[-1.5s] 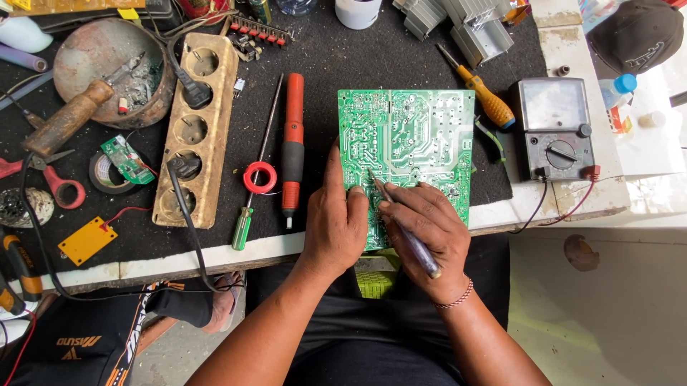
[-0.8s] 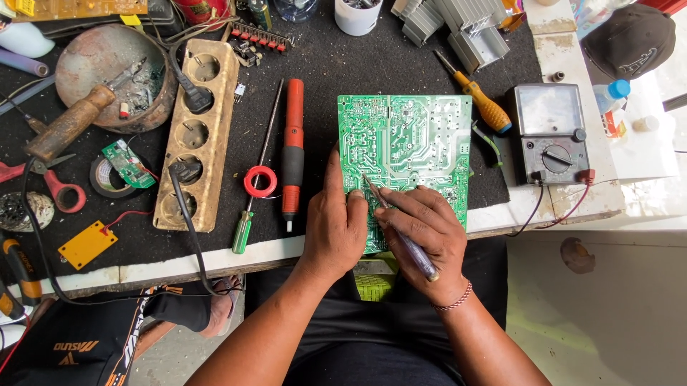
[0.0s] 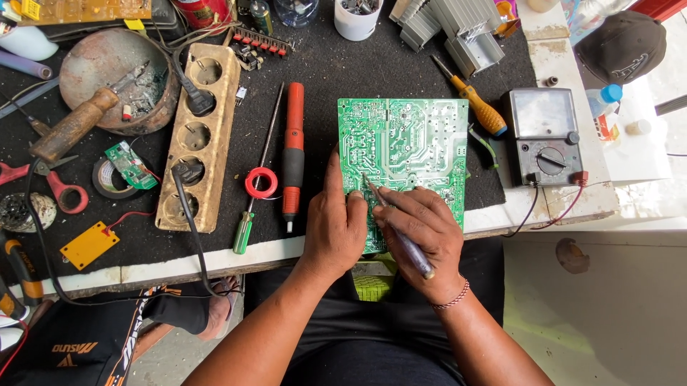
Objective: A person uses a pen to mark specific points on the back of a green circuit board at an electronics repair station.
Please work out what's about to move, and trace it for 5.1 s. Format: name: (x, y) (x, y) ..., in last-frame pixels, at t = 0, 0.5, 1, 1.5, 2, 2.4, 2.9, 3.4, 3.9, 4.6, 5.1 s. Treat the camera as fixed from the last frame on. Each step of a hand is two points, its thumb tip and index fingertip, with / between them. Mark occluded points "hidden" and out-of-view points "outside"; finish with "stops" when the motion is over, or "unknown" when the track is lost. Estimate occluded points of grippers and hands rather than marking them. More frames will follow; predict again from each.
purple-handled pen-like tool: (403, 238) (413, 247) (413, 241) (416, 236) (417, 237) (416, 235) (416, 235) (414, 235) (418, 235) stops
right hand: (381, 216)/(375, 212) (390, 228)/(388, 221) (392, 226)/(388, 211) (395, 224)/(392, 207) (396, 224)/(392, 211) (396, 224)/(391, 209) (394, 222)/(389, 207) (393, 222)/(388, 207) (398, 223)/(394, 210) stops

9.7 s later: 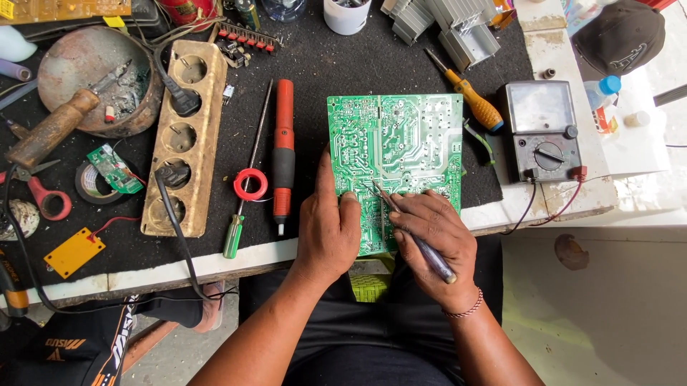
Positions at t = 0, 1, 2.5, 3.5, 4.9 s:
purple-handled pen-like tool: (418, 240) (417, 238) (416, 233) (423, 233) (433, 224)
right hand: (395, 230)/(390, 219) (396, 228)/(391, 215) (393, 222)/(390, 210) (400, 221)/(394, 208) (406, 215)/(407, 196)

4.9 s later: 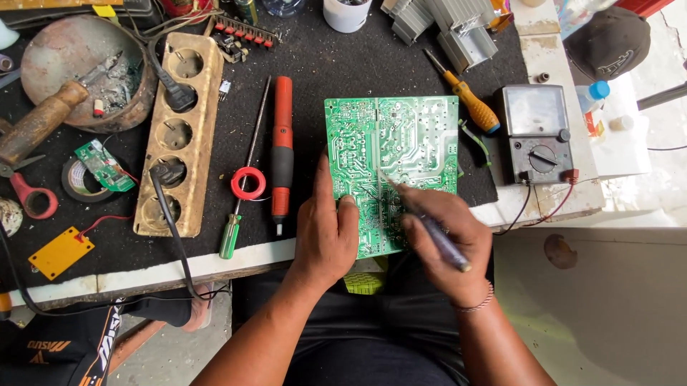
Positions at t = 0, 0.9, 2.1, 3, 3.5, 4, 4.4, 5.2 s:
purple-handled pen-like tool: (432, 228) (404, 242) (399, 243) (405, 244) (407, 242) (408, 244) (406, 241) (406, 237)
right hand: (405, 218)/(406, 199) (382, 236)/(381, 219) (382, 236)/(370, 231) (381, 233)/(373, 231) (381, 231)/(375, 229) (382, 234)/(376, 233) (382, 230)/(376, 229) (381, 227)/(376, 223)

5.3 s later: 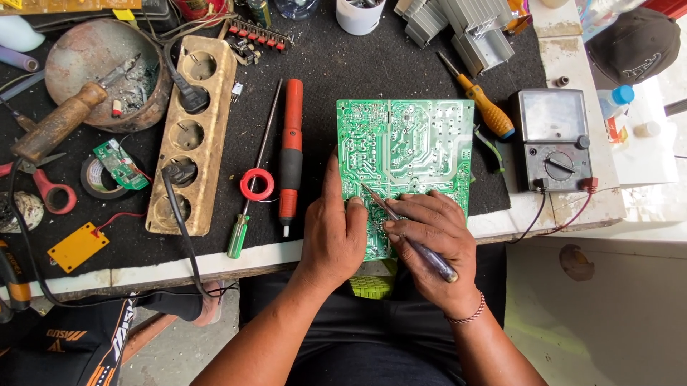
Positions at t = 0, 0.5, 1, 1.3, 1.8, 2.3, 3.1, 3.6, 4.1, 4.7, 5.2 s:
right hand: (390, 233)/(385, 229) (391, 231)/(385, 229) (389, 236)/(375, 232) (387, 234)/(369, 232) (388, 234)/(375, 232) (388, 231)/(379, 228) (385, 232)/(372, 229) (383, 234)/(372, 231) (384, 238)/(375, 237) stops

